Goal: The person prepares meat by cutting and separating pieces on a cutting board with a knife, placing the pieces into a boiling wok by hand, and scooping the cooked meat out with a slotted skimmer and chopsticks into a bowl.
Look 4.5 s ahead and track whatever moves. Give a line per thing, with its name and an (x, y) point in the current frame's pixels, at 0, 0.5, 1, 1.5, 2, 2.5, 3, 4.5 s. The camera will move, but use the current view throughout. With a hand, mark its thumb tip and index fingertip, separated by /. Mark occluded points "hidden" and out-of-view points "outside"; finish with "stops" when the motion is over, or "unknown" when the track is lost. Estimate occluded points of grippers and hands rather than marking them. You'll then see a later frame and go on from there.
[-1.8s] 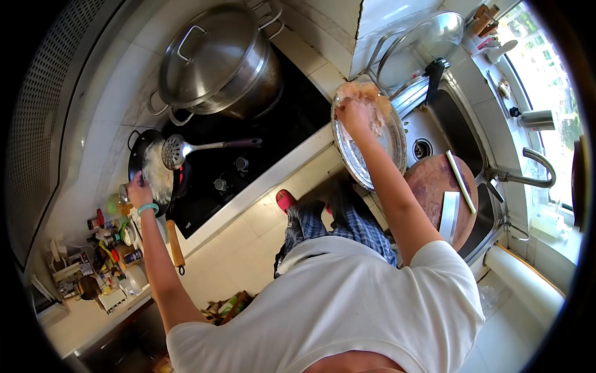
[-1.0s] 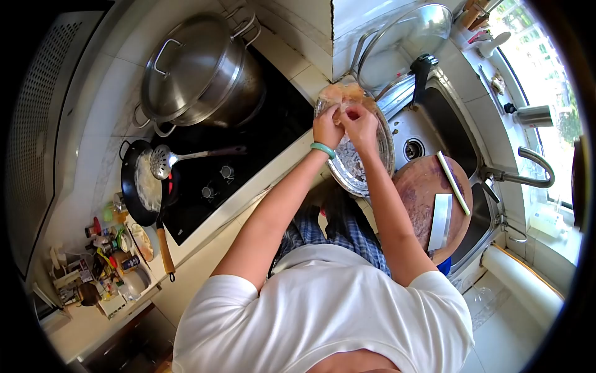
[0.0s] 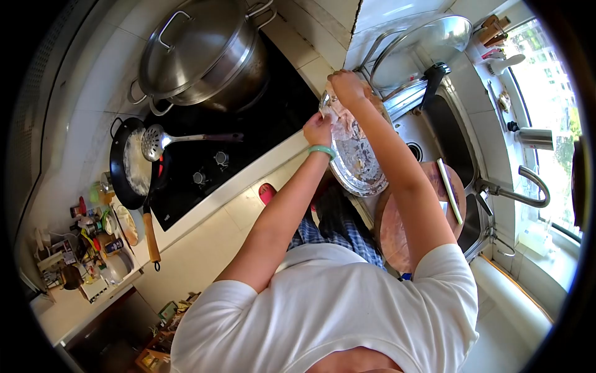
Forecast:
clear plastic wrap with raw meat: (341, 110) (343, 109) (355, 112) (343, 112) (343, 112) (343, 112) (355, 110) (356, 105)
thin raw meat slice: hidden hidden (383, 132) (339, 142) (130, 184) hidden hidden hidden
left hand: (329, 112)/(326, 109) (325, 110)/(325, 108) (334, 128)/(335, 106) (332, 156)/(330, 151) (122, 185)/(122, 184) (126, 182)/(123, 179) (332, 107)/(334, 96) (352, 110)/(351, 109)
right hand: (336, 83)/(334, 81) (352, 95)/(352, 92) (390, 124)/(391, 116) (351, 127)/(351, 121) (160, 195)/(154, 179) (324, 161)/(322, 154) (383, 110)/(387, 106) (379, 112)/(381, 100)

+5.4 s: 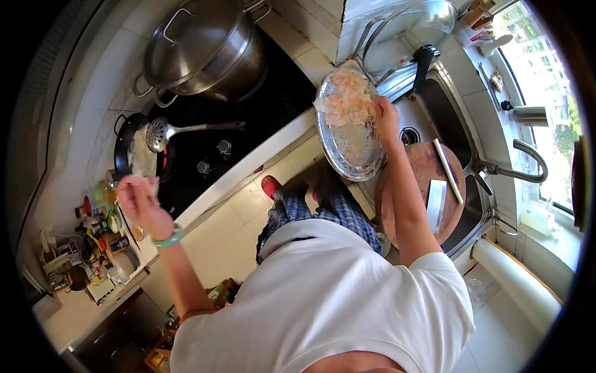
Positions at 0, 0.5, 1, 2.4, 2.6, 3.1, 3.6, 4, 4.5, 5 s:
slotted metal skimmer: (183, 130) (183, 130) (183, 130) (183, 130) (183, 130) (183, 130) (183, 130) (183, 130) (183, 130) (204, 116)
steel cleaver: (436, 205) (436, 205) (436, 205) (418, 181) (425, 175) (435, 216) (441, 208) stops
thin raw meat slice: hidden (378, 122) (414, 191) (422, 192) (419, 192) (411, 192) (354, 174) (132, 181) hidden hidden
small raw meat piece: hidden hidden hidden hidden (426, 195) (426, 195) (422, 194) (304, 184) (148, 171) hidden
left hand: (134, 178)/(134, 175) (129, 163)/(126, 159) (373, 191)/(380, 184) (406, 202)/(415, 198) (407, 196)/(414, 192) (408, 186)/(413, 181) (353, 169)/(359, 165) (128, 181)/(130, 172) (124, 179)/(122, 174) (129, 255)/(125, 252)
right hand: (375, 102)/(376, 99) (388, 114)/(389, 112) (426, 197)/(432, 194) (414, 213)/(410, 220) (424, 203)/(419, 208) (421, 239)/(427, 245) (425, 205)/(430, 189) (422, 191)/(422, 186) (141, 178)/(138, 173) (233, 134)/(228, 117)

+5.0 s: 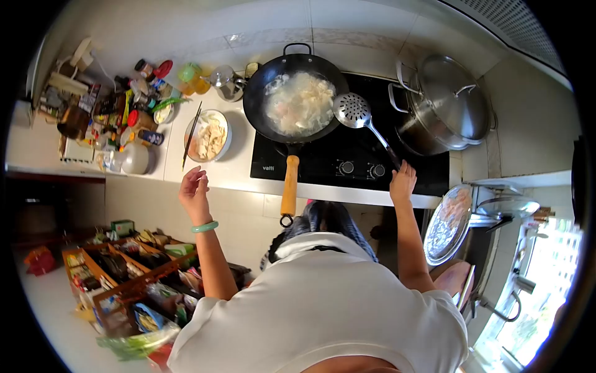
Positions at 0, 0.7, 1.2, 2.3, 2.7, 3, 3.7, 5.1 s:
slotted metal skimmer: (373, 130) (362, 123) (363, 130) (313, 117) (316, 107) (327, 123) (331, 99) (333, 94)
left hand: (203, 174)/(200, 166) (218, 178)/(216, 168) (285, 166)/(286, 156) (222, 181)/(221, 174) stops
right hand: (394, 169)/(404, 157) (377, 169)/(388, 163) (396, 163)/(401, 156) (328, 123)/(332, 133) (340, 135)/(347, 124) (359, 151)/(365, 139) (351, 127)/(360, 120) (349, 119)/(358, 112)

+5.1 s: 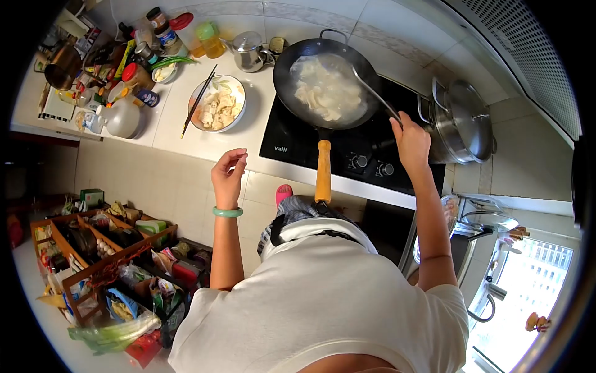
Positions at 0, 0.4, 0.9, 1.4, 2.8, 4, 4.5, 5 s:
slotted metal skimmer: (371, 90) (374, 90) (341, 118) (353, 108) (362, 88) (339, 108) (339, 101) (340, 120)
left hand: (244, 156)/(244, 150) (241, 156)/(241, 150) (244, 155)/(244, 149) (246, 156)/(246, 148) (240, 158)/(242, 152) (235, 159)/(228, 144) (237, 159)/(232, 146) (238, 158)/(233, 145)
right hand: (392, 118)/(400, 114) (392, 113)/(400, 118) (371, 126)/(367, 138) (383, 129)/(380, 139) (381, 121)/(387, 123) (367, 135)/(375, 138) (363, 128)/(370, 131) (376, 133)/(375, 147)

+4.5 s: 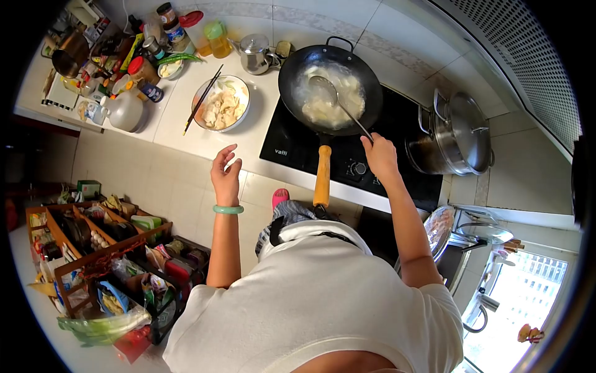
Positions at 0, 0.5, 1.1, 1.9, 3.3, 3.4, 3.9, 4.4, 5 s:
slotted metal skimmer: (343, 108) (342, 127) (358, 108) (342, 101) (369, 110) (366, 111) (355, 120) (344, 123) (356, 122)
left hand: (239, 159)/(235, 145) (240, 158)/(236, 144) (245, 159)/(241, 145) (241, 163)/(239, 150) (243, 162)/(242, 150) (245, 162)/(244, 150) (243, 163)/(242, 151) (242, 162)/(241, 150) (248, 161)/(248, 149)
right hand: (364, 136)/(371, 139) (377, 141)/(375, 155) (387, 144)/(388, 148) (363, 114)/(364, 127) (394, 143)/(401, 142) (389, 144)/(397, 143) (379, 136)/(380, 151) (372, 138)/(370, 151) (382, 144)/(379, 156)

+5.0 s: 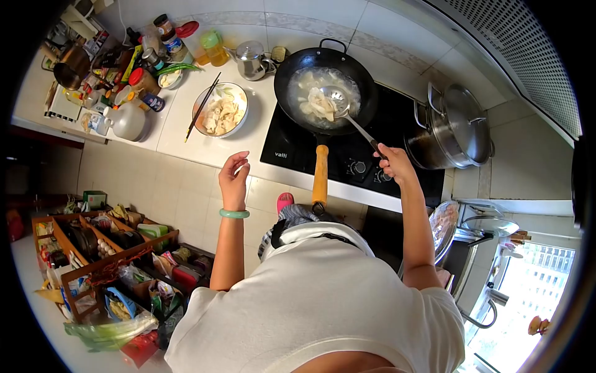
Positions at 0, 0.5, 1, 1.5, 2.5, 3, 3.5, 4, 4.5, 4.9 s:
slotted metal skimmer: (352, 120) (349, 120) (348, 116) (343, 109) (339, 114) (247, 98) (340, 81) (358, 92) (329, 113) (329, 114)
clump of cooked meat slices: (321, 104) (324, 101) (329, 92) (327, 84) (316, 91) (226, 107) stops
right hand: (379, 141)/(376, 153) (381, 144)/(376, 156) (372, 144)/(362, 151) (371, 142)/(361, 149) (368, 143)/(363, 154) (274, 110)/(285, 110) (360, 121)/(358, 131) (372, 116)/(379, 126) (352, 125)/(353, 139) (356, 132)/(354, 146)

